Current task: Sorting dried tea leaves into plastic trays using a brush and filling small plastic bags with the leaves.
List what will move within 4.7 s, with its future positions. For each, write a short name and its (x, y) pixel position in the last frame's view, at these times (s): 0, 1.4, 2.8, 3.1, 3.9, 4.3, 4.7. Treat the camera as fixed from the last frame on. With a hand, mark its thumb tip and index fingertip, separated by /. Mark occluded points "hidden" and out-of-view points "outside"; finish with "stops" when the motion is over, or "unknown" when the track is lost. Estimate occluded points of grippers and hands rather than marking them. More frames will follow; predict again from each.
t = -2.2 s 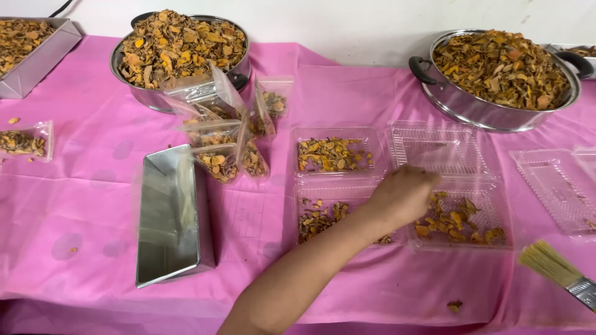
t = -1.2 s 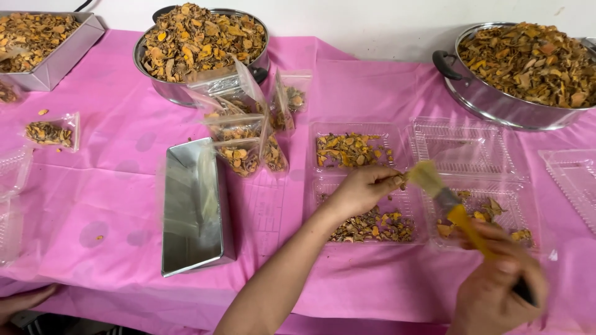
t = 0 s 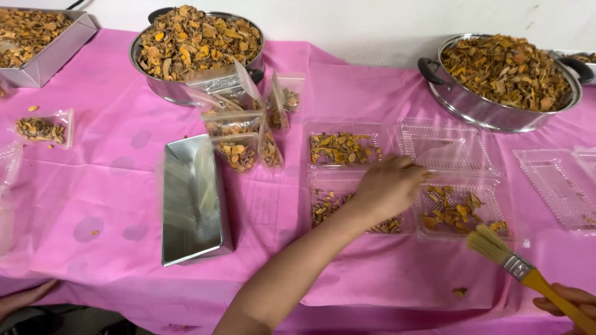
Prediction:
yellow-handled paintbrush: (535, 279) (449, 246) (569, 296) (548, 287) (484, 261) (407, 173) (412, 187)
dried leaf piece: hidden hidden hidden hidden (392, 196) (385, 164) (389, 170)
left hand: (416, 182)/(429, 175) (388, 185)/(395, 185) (393, 205)/(400, 194) (372, 213)/(369, 202) (394, 202)/(396, 194) (384, 168)/(388, 157) (385, 170)/(388, 160)
right hand: (582, 310)/(548, 281) (491, 251)/(467, 247) (569, 299)/(572, 311) (511, 294)/(517, 288) (463, 259)/(462, 243) (383, 170)/(382, 166) (393, 182)/(392, 164)

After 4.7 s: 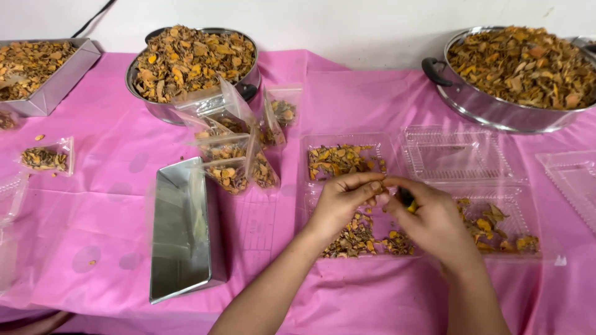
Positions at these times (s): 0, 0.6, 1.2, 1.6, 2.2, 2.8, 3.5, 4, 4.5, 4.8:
yellow-handled paintbrush: (409, 202) (440, 212) (526, 187) (522, 187) (510, 187) (462, 205) (445, 205) (435, 207) (425, 197) (432, 196)
dried leaf piece: (384, 184) (367, 185) (464, 205) hidden hidden hidden hidden hidden hidden hidden
dried leaf piece: hidden hidden hidden hidden hidden (375, 205) (367, 195) (360, 184) stops
left hand: (379, 184)/(383, 173) (368, 186)/(371, 174) (454, 202)/(467, 198) (400, 248)/(398, 237) (358, 253)/(340, 235) (376, 209)/(382, 202) (370, 198)/(377, 190) (362, 186)/(368, 177) stops
right hand: (388, 197)/(386, 178) (478, 195)/(446, 202) outside/(565, 184) (593, 173)/(555, 184) (577, 165)/(532, 177) (515, 164)/(486, 185) (498, 190)/(463, 199) (491, 182)/(455, 197) (472, 186)/(444, 193) (484, 191)/(452, 198)

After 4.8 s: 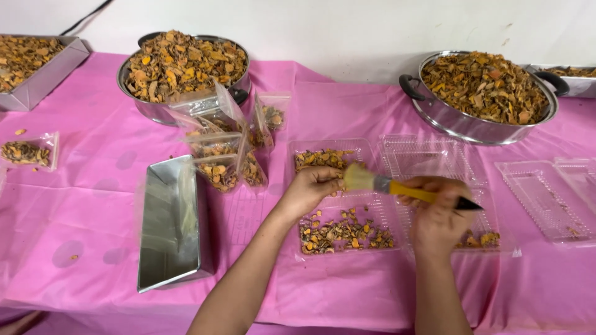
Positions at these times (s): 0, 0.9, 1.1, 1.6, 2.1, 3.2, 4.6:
yellow-handled paintbrush: (406, 190) (505, 196) (493, 193) (434, 195) (392, 205) (458, 196) (462, 204)
dried leaf piece: hidden hidden hidden (357, 189) (346, 182) hidden hidden
left hand: (343, 181)/(349, 174) (401, 220)/(400, 210) (371, 240)/(368, 229) (360, 192)/(362, 188) (348, 181)/(353, 178) (331, 232)/(337, 234) (353, 195)/(357, 190)
right hand: (449, 184)/(424, 192) (579, 200)/(541, 201) (561, 199)/(531, 197) (484, 197)/(462, 194) (422, 192)/(408, 203) (501, 186)/(486, 195) (524, 192)/(499, 199)

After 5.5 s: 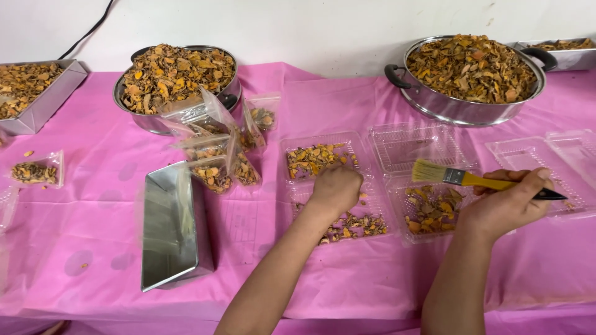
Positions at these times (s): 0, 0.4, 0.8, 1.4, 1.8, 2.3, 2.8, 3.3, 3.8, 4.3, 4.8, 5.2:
yellow-handled paintbrush: (481, 181) (440, 179) (409, 182) (494, 180) (473, 177) (403, 192) (411, 190) (397, 198) (493, 189) (466, 186) (401, 200) (395, 193)
dried leaf piece: hidden hidden (354, 165) (427, 189) hidden hidden hidden hidden hidden hidden hidden hidden
left hand: (348, 196)/(350, 196) (359, 193)/(357, 198) (354, 167)/(357, 166) (417, 187)/(430, 183) (360, 227)/(360, 224) (349, 185)/(352, 176) (345, 180)/(348, 171) (348, 182)/(351, 173) (419, 184)/(432, 183) (337, 222)/(349, 218) (344, 183)/(345, 175) (342, 183)/(345, 174)
right hand: (545, 171)/(523, 181) (489, 156)/(466, 166) (442, 170)/(427, 178) (555, 179)/(534, 184) (525, 169)/(507, 179) (439, 179)/(426, 189) (447, 179)/(434, 189) (421, 178)/(403, 186) (548, 182)/(526, 195) (515, 178)/(495, 183) (439, 180)/(418, 194) (425, 180)/(412, 192)

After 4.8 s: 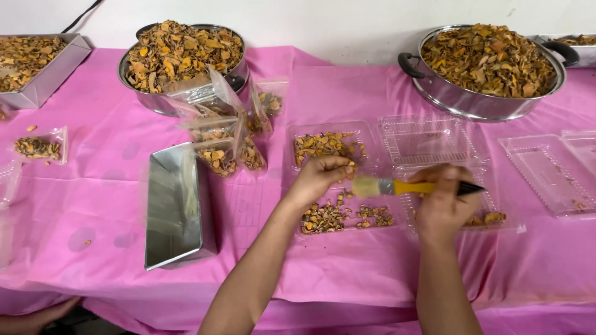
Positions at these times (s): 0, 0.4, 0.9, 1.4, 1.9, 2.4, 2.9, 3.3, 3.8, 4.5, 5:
yellow-handled paintbrush: (412, 187) (406, 180) (425, 186) (516, 187) (491, 184) (378, 187) (405, 184) (386, 192) (431, 186) (495, 186) (428, 180)
dried leaf piece: hidden hidden hidden hidden hidden (339, 176) (343, 177) (342, 177) (354, 167) hidden hidden
left hand: (352, 169)/(354, 161) (351, 169)/(354, 160) (352, 172)/(356, 167) (412, 190)/(449, 176) (325, 217)/(319, 214) (342, 181)/(352, 168) (342, 178)/(350, 166) (342, 178)/(349, 176) (352, 171)/(358, 166) (354, 211)/(348, 203) (353, 188)/(355, 187)
right hand: (452, 168)/(429, 182) (438, 167)/(423, 179) (459, 170)/(446, 177) (583, 182)/(550, 190) (548, 171)/(524, 184) (404, 175)/(391, 187) (429, 177)/(415, 187) (401, 179)/(392, 194) (465, 175)/(448, 182) (563, 182)/(533, 193) (471, 169)/(452, 177)

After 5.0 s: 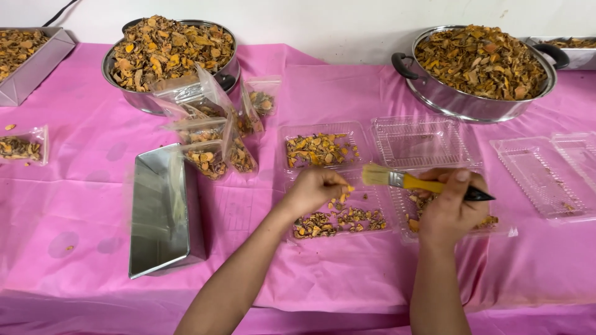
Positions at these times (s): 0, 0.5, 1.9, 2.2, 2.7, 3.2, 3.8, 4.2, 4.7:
yellow-handled paintbrush: (422, 183) (395, 183) (523, 198) (505, 195) (441, 188) (392, 202) (406, 206) (562, 278) (534, 277)
dried leaf piece: (346, 191) (337, 172) hidden hidden hidden hidden hidden hidden hidden
dried leaf piece: hidden hidden hidden hidden (347, 185) (341, 172) (341, 176) (437, 185) hidden
left hand: (346, 190)/(349, 189) (339, 171)/(342, 163) (396, 188)/(418, 178) (352, 224)/(350, 203) (349, 187)/(352, 184) (342, 172)/(344, 163) (343, 178)/(346, 171) (422, 190)/(439, 184) (374, 223)/(377, 218)
right hand: (466, 173)/(446, 181) (429, 176)/(411, 187) (594, 198)/(562, 206) (574, 188)/(545, 196) (493, 188)/(475, 189) (422, 183)/(414, 198) (434, 186)/(425, 200) (582, 286)/outside outside/(578, 297)

